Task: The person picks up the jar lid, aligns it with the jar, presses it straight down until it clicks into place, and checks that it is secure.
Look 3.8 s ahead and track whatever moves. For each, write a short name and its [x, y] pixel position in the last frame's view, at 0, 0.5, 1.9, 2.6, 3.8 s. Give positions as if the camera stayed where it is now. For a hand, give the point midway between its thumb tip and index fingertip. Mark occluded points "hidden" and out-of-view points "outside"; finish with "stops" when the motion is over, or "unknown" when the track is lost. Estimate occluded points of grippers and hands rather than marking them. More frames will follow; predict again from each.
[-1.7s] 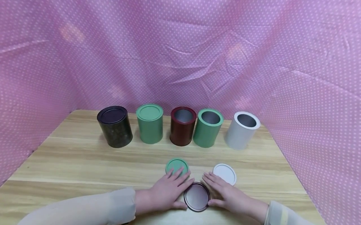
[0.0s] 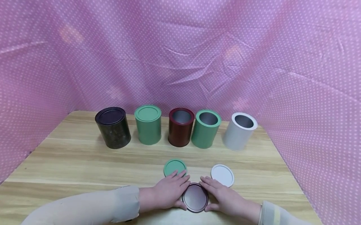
dark red jar lid: [195, 198] [195, 198] [192, 170] [188, 151] [184, 119]
left hand: [186, 194] [186, 195] [183, 168] [179, 149] [174, 117]
right hand: [198, 195] [198, 196] [196, 168] [193, 149] [189, 117]

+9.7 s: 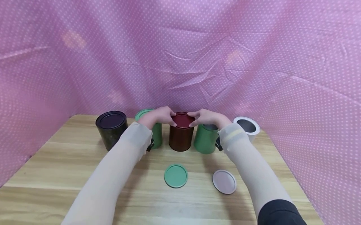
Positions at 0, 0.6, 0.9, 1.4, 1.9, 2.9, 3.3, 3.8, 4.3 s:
left hand: [174, 120] [174, 120] [175, 120] [176, 128] [174, 147] [169, 170] [168, 174] stops
right hand: [185, 120] [185, 120] [186, 120] [184, 129] [182, 149] [179, 173] [180, 175] [181, 177] unknown

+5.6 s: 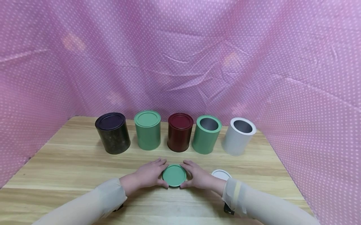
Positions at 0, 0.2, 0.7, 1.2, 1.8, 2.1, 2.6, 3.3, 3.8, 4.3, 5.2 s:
green jar lid: [174, 176] [175, 175] [179, 171] [185, 158] [196, 145] [201, 140] [209, 129] [212, 120] [210, 120] [209, 123] [208, 123]
left hand: [166, 175] [167, 173] [173, 169] [178, 157] [187, 144] [192, 139] [200, 128] [204, 119] [203, 118] [203, 121] [200, 122]
right hand: [177, 174] [178, 173] [182, 169] [189, 157] [200, 145] [206, 140] [213, 130] [216, 121] [213, 121] [212, 124] [211, 124]

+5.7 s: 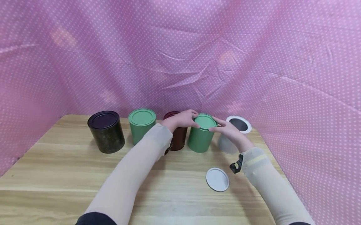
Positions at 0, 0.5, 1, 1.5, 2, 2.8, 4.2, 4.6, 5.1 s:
left hand: [197, 120] [197, 121] [197, 121] [196, 121] [196, 121] [196, 121] [211, 148] [210, 164] [208, 173]
right hand: [208, 122] [209, 123] [209, 122] [208, 123] [208, 123] [208, 123] [220, 139] [220, 155] [218, 173]

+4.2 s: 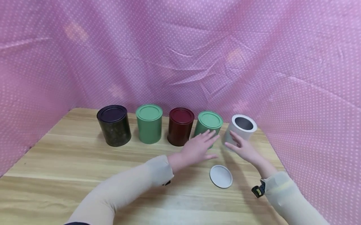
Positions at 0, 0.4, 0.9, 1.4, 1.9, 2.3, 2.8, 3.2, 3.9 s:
white jar lid: [221, 176] [221, 176] [221, 176] [220, 176] [221, 176] [221, 176] [222, 175] [226, 171] [239, 152]
left hand: [216, 145] [215, 160] [212, 169] [210, 174] [212, 175] [212, 175] [211, 176] [215, 173] [229, 149]
right hand: [225, 137] [225, 152] [222, 169] [222, 174] [222, 176] [222, 175] [223, 175] [227, 170] [240, 153]

